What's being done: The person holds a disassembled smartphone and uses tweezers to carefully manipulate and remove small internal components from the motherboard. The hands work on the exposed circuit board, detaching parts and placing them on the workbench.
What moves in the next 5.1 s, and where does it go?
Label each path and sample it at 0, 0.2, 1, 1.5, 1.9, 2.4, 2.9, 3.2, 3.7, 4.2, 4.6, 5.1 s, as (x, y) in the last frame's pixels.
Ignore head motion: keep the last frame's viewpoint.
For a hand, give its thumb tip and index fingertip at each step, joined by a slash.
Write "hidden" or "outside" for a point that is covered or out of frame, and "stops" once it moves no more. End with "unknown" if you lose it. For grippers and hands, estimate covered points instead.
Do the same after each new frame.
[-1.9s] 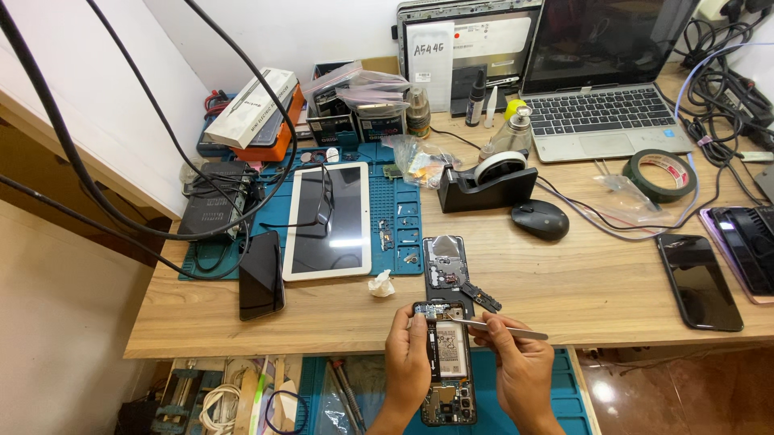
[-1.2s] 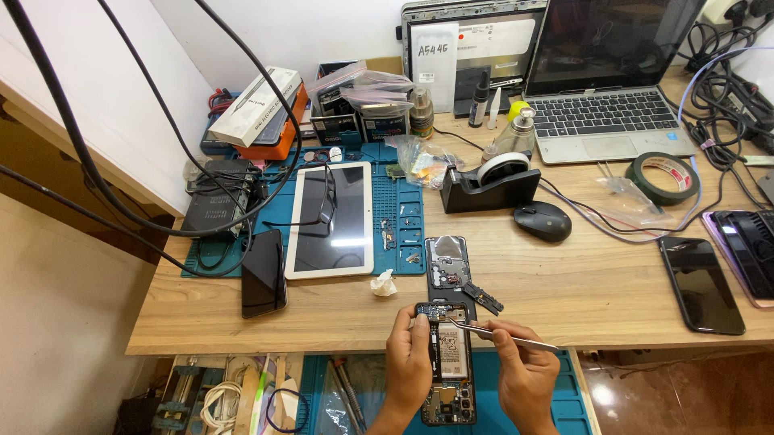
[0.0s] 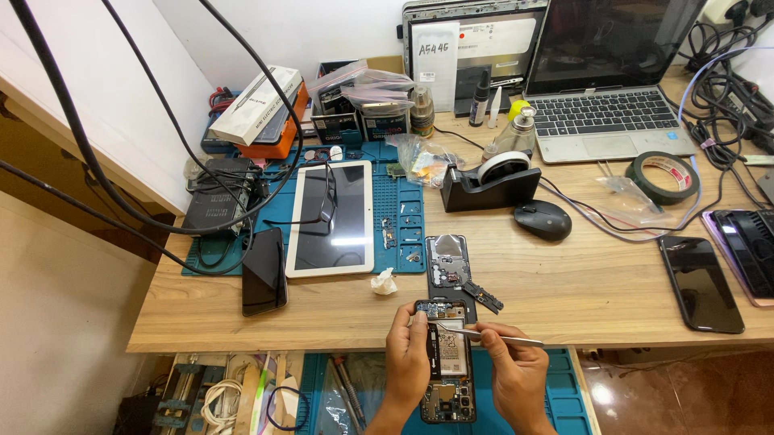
disassembled smartphone with exposed battery: (447, 361) (446, 361) (448, 361) (444, 364) (453, 374) stops
metal tweezers: (490, 337) (504, 335) (499, 330) (520, 338) (495, 316) (493, 314) (493, 321) (494, 318) (493, 320) (501, 318) (489, 335) (484, 336)
left hand: (421, 313)/(435, 312) (421, 313)/(435, 313) (422, 314)/(435, 314) (419, 316)/(431, 321) (434, 324)/(444, 329) (444, 329)/(451, 331) (439, 324)/(449, 328) (427, 322)/(451, 329) (440, 329)/(451, 329) (436, 331)/(453, 323) (439, 333)/(453, 331) (442, 336)/(454, 330)
right hand: (487, 332)/(478, 326) (502, 333)/(495, 322) (496, 324)/(487, 318) (523, 328)/(502, 329) (470, 321)/(466, 303) (467, 325)/(470, 324) (466, 325)/(463, 315) (468, 322)/(466, 316) (468, 325)/(466, 318) (476, 319)/(473, 303) (466, 332)/(464, 327) (464, 334)/(461, 328)

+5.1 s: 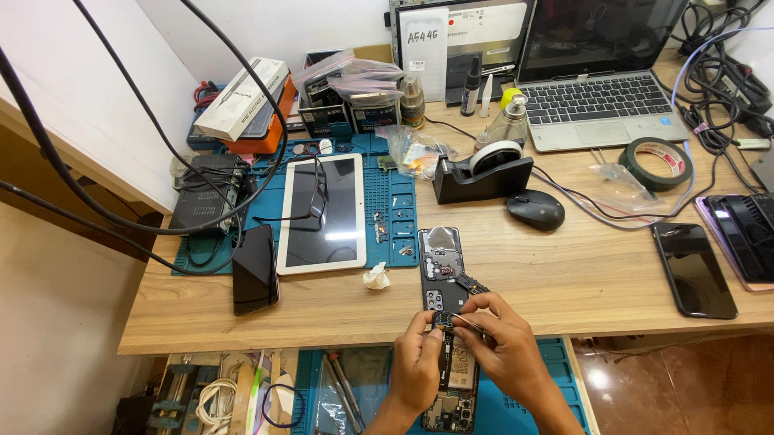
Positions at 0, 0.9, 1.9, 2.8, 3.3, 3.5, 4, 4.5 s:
metal tweezers: (479, 330) (472, 333) (460, 336) (511, 318) (494, 312) stops
right hand: (459, 329)/(455, 323) (456, 329)/(455, 325) (452, 330)/(454, 327) (480, 315)/(477, 297) (462, 319)/(462, 314) (472, 314)/(463, 312) (466, 323)/(464, 317) (464, 325)/(465, 320)

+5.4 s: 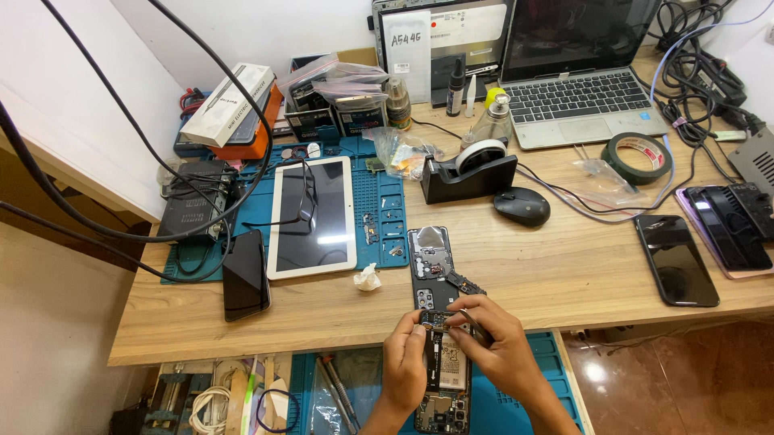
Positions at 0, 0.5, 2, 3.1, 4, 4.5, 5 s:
disassembled smartphone with exposed battery: (444, 371) (443, 371) (448, 374) (470, 335) (477, 343) (478, 340) (468, 388)
metal tweezers: (478, 327) (478, 330) (483, 314) (505, 328) (504, 348) (518, 355) (518, 343)
left hand: (421, 326)/(440, 315) (421, 326)/(440, 317) (429, 330)/(447, 326) (419, 330)/(419, 306) (431, 340)/(430, 304) (437, 340)/(436, 297) (453, 351)/(458, 328)
right hand: (452, 329)/(450, 326) (455, 332)/(453, 333) (457, 322)/(466, 321) (490, 369)/(478, 307) (495, 371)/(499, 320) (480, 381)/(504, 325) (491, 345)/(488, 317)

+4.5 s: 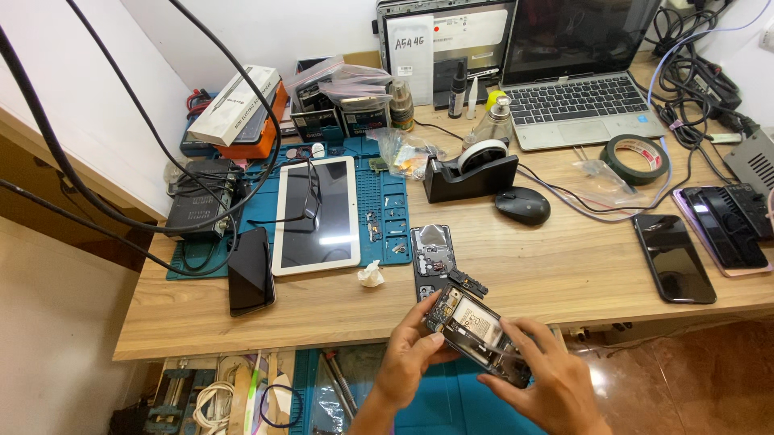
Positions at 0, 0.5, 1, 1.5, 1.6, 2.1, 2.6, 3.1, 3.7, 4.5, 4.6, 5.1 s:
disassembled smartphone with exposed battery: (480, 336) (471, 382) (467, 388) (460, 391) (458, 393) (462, 385) (466, 380) (465, 378) (467, 379) (469, 386) stops
metal tweezers: (520, 350) (520, 337) (505, 330) (498, 331) (495, 333) (498, 339) (497, 340) (496, 341) (496, 334) stops
left hand: (440, 335)/(439, 294) (456, 346)/(461, 324) (460, 348)/(467, 332) (448, 333)/(457, 344) (446, 333)/(450, 347) (450, 338)/(456, 348) (454, 341)/(457, 350) (455, 342)/(460, 349) stops
right hand: (482, 377)/(505, 321) (493, 340)/(490, 312) (477, 333)/(474, 328) (468, 335)/(467, 334) (466, 337)/(464, 334) (468, 336)/(468, 331) (468, 346)/(466, 332) (468, 344)/(467, 330) (468, 340)/(464, 326) (471, 337)/(468, 333) stops

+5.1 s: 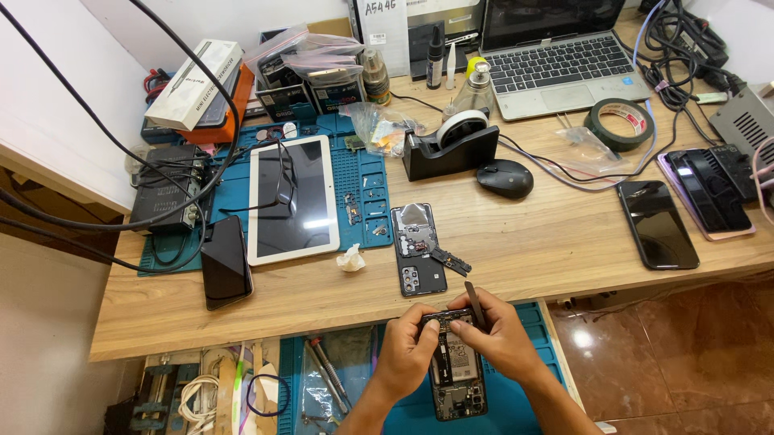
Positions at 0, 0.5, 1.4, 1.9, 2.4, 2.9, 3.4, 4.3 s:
disassembled smartphone with exposed battery: (456, 365) (456, 365) (458, 365) (458, 364) (457, 360) (454, 357) (454, 360) (446, 336)
metal tweezers: (476, 308) (476, 311) (475, 303) (475, 303) (464, 293) (453, 286) (456, 288) (462, 298)
left hand: (438, 321)/(446, 325) (437, 319)/(445, 324) (441, 320)/(447, 326) (440, 319)/(448, 323) (434, 315)/(442, 317) (426, 312)/(436, 318) (428, 314)/(437, 314) (402, 303)/(415, 304)
right hand: (452, 322)/(452, 313) (453, 320)/(452, 312) (453, 318)/(454, 312) (452, 318)/(455, 312) (442, 312)/(447, 307) (437, 310)/(443, 305) (439, 311)/(444, 307) (438, 309)/(436, 305)

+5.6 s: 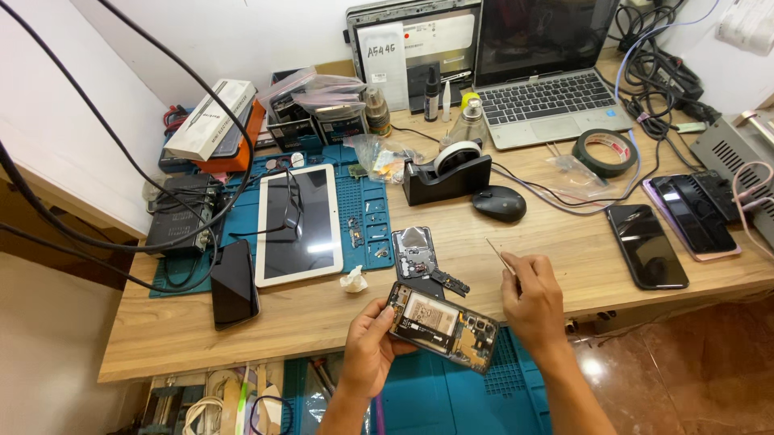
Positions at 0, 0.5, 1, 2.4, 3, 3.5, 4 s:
disassembled smartphone with exposed battery: (443, 327) (436, 316) (424, 291) (453, 321) stops
metal tweezers: (508, 266) (487, 254) (493, 261) stops
left hand: (392, 310)/(404, 304) (384, 309)/(394, 300) (375, 316)/(378, 295) (423, 371)/(412, 337) (423, 360)/(418, 348) stops
right hand: (506, 273)/(503, 253) (485, 260)/(484, 243) (470, 304)/(476, 258) (485, 299)/(471, 268) stops

